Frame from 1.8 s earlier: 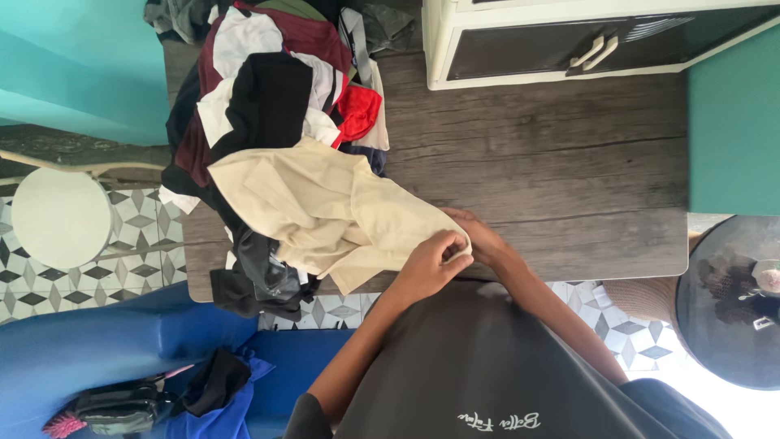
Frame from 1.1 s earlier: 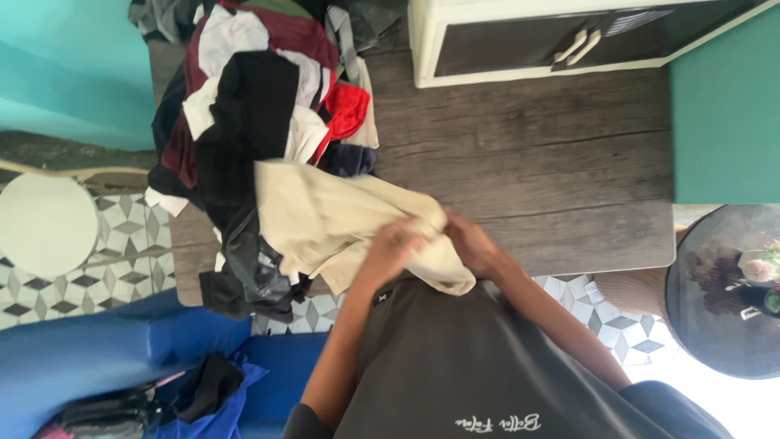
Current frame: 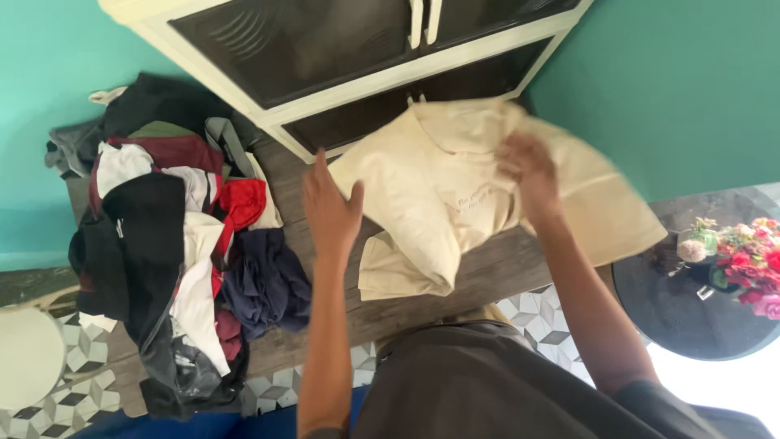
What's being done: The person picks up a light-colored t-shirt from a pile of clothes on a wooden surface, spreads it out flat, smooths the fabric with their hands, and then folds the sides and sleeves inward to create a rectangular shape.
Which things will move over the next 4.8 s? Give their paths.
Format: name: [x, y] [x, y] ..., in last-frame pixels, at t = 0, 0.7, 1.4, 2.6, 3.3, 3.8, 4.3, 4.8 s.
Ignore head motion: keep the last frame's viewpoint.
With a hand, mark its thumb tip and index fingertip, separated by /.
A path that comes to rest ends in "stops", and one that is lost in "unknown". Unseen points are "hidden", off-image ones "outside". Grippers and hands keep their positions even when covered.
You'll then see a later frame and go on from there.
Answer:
cream t-shirt with printed text: [469, 189] [451, 208] [457, 222] [432, 241] [399, 264] [411, 254] [410, 244] [396, 236]
left hand: [361, 190]/[323, 160] [442, 269]/[429, 265] [429, 268]/[443, 262] [383, 290]/[356, 281] [346, 332]/[336, 332] [382, 304]/[363, 287] [383, 296]/[366, 281] [345, 225]/[323, 208]
right hand: [524, 157]/[515, 141] [465, 254]/[457, 248] [466, 258]/[452, 262] [496, 281]/[502, 271] [470, 289]/[469, 281] [491, 218]/[501, 192] [453, 201]/[451, 179] [481, 208]/[485, 184]

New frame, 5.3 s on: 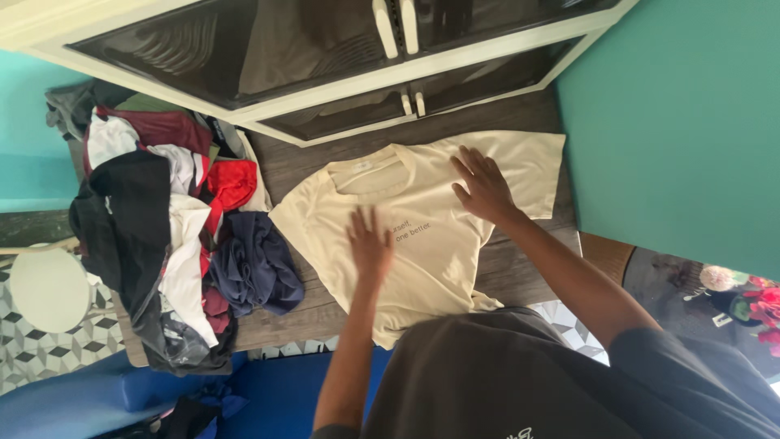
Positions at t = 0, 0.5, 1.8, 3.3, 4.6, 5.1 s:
cream t-shirt with printed text: [408, 232] [412, 231] [423, 223] [403, 222] [387, 221] [367, 223]
left hand: [390, 228]/[371, 205] [405, 286]/[387, 263] [336, 263]/[335, 250] [311, 236]/[328, 227] [217, 230]/[247, 236] [221, 228]/[211, 220]
right hand: [459, 185]/[460, 156] [490, 209]/[502, 179] [376, 258]/[382, 251] [333, 225]/[331, 220] [343, 228]/[349, 220] [314, 198]/[315, 167]

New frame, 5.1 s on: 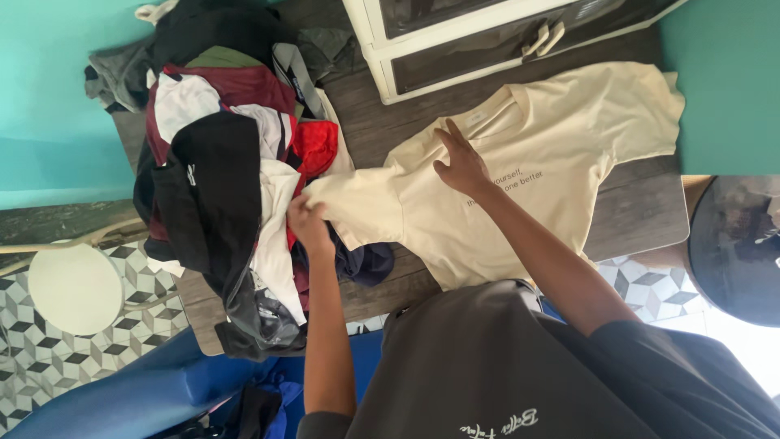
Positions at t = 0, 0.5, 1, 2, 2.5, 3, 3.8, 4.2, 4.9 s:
cream t-shirt with printed text: [500, 189] [498, 193] [517, 198] [525, 210] [537, 208] [525, 211] [544, 221] [534, 212] [534, 208]
left hand: [323, 207]/[310, 198] [396, 241]/[385, 224] [471, 270]/[467, 249] [575, 298]/[571, 266] [503, 294]/[477, 282] [482, 296]/[469, 291] [491, 289]/[462, 273] [519, 259]/[506, 233] [504, 226]/[492, 200]
right hand: [438, 166]/[438, 132] [527, 237]/[533, 217] [604, 263]/[606, 252] [618, 287]/[617, 284] [657, 275]/[651, 267] [598, 272]/[592, 268] [654, 257]/[657, 246] [571, 255]/[575, 227] [567, 233]/[576, 208]

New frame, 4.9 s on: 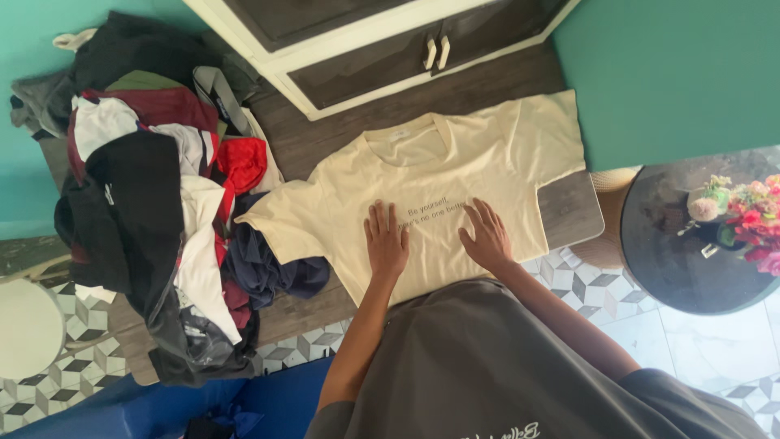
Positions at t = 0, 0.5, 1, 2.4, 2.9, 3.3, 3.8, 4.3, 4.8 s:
cream t-shirt with printed text: [429, 210] [433, 217] [441, 196] [441, 198] [442, 200] [443, 199] [442, 202] [442, 198] [445, 194]
left hand: [406, 230]/[390, 205] [377, 171]/[360, 148] [410, 174]/[390, 150] [374, 214]/[352, 194] [431, 249]/[419, 223] [399, 247]/[382, 222] stops
right hand: [462, 231]/[467, 206] [448, 152]/[452, 123] [439, 173]/[436, 140] [508, 175]/[517, 146] [474, 233]/[472, 207] [508, 207]/[518, 178] [476, 224]/[477, 196] [445, 223]/[442, 199] [503, 164]/[506, 134]

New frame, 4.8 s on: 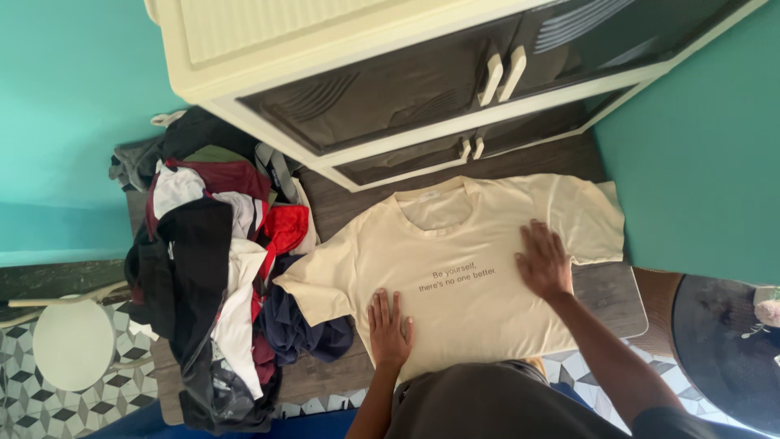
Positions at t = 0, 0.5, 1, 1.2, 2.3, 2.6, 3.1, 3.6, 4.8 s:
cream t-shirt with printed text: [457, 278] [455, 278] [457, 277] [456, 276] [443, 287] [432, 286] [425, 281] [445, 282] [431, 287]
left hand: [409, 319]/[394, 292] [427, 302]/[419, 272] [437, 265]/[428, 238] [422, 247]/[416, 220] [364, 280]/[347, 256] [387, 306]/[377, 279] [328, 240]/[308, 226] [381, 278]/[365, 254] [380, 293]/[362, 270]
right hand: [516, 256]/[521, 229] [522, 256]/[528, 227] [521, 254]/[526, 225] [522, 255]/[527, 226] [491, 266]/[498, 237] [450, 303]/[452, 274] [444, 300]/[446, 273] [465, 259]/[469, 232] [511, 265]/[527, 241]

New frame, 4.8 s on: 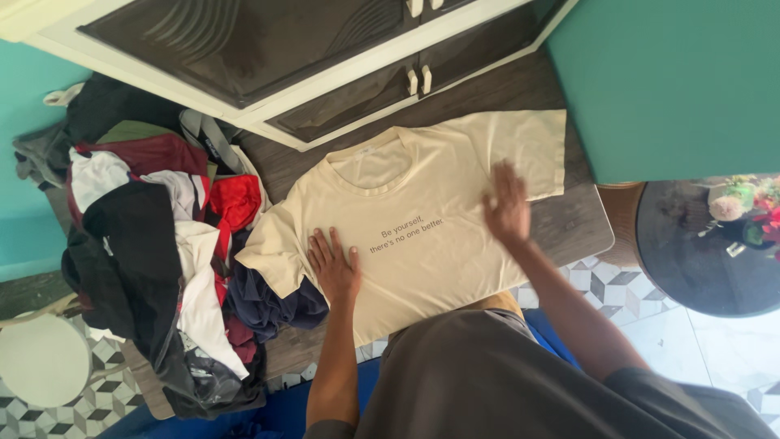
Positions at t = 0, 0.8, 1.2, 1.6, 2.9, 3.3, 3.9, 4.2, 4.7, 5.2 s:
cream t-shirt with printed text: [405, 232] [412, 226] [412, 226] [413, 225] [405, 228] [407, 227] [397, 227] [391, 228] [385, 225] [383, 227]
left hand: [353, 247]/[331, 227] [359, 247]/[336, 227] [359, 247]/[335, 227] [359, 246]/[336, 226] [386, 260]/[361, 240] [395, 260]/[371, 238] [273, 261]/[246, 247] [313, 234]/[288, 215] [286, 234]/[260, 214] [216, 251]/[206, 250]
right hand: [484, 193]/[497, 165] [525, 124]/[546, 94] [467, 156]/[467, 122] [489, 127]/[500, 96] [450, 221]/[453, 188] [459, 214]/[463, 181] [455, 215]/[461, 185] [407, 237]/[409, 206] [402, 237]/[403, 205] [403, 237]/[402, 206]

